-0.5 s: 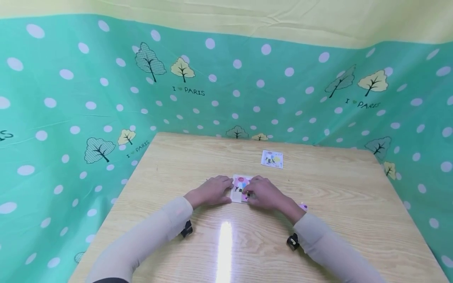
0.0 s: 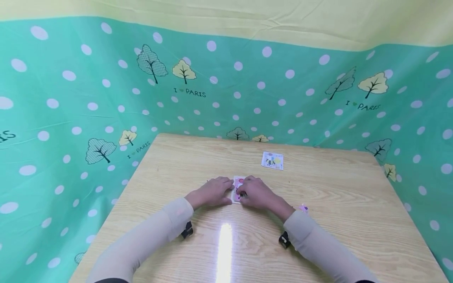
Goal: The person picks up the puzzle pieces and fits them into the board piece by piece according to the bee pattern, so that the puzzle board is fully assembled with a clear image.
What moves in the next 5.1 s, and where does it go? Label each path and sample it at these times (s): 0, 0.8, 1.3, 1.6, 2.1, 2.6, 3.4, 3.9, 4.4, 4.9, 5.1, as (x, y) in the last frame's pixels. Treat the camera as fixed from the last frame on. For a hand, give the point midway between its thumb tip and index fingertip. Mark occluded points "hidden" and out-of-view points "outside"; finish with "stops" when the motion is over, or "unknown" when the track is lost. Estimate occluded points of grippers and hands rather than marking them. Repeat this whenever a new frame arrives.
pink puzzle piece with bee stripes: hidden hidden hidden (291, 213) (291, 213) (290, 211) (290, 211) (276, 204) (263, 201) (252, 197) (249, 197)
right hand: (236, 199) (236, 199) (245, 195) (259, 194) (277, 202) (286, 211) (288, 213) (275, 207) (260, 203) (248, 200) (245, 200)

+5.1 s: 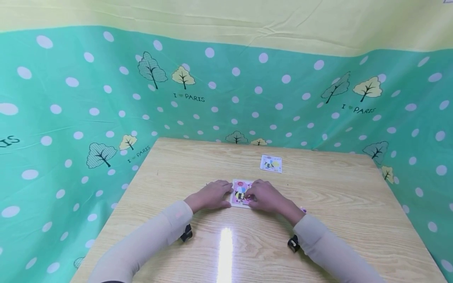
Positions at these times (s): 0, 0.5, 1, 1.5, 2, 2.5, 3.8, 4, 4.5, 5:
pink puzzle piece with orange spot: (304, 211) (304, 211) (304, 211) hidden hidden hidden (303, 212) (302, 212) (289, 206) (271, 204)
right hand: (244, 203) (242, 203) (242, 204) (255, 200) (268, 201) (284, 202) (300, 215) (299, 215) (285, 210) (267, 206)

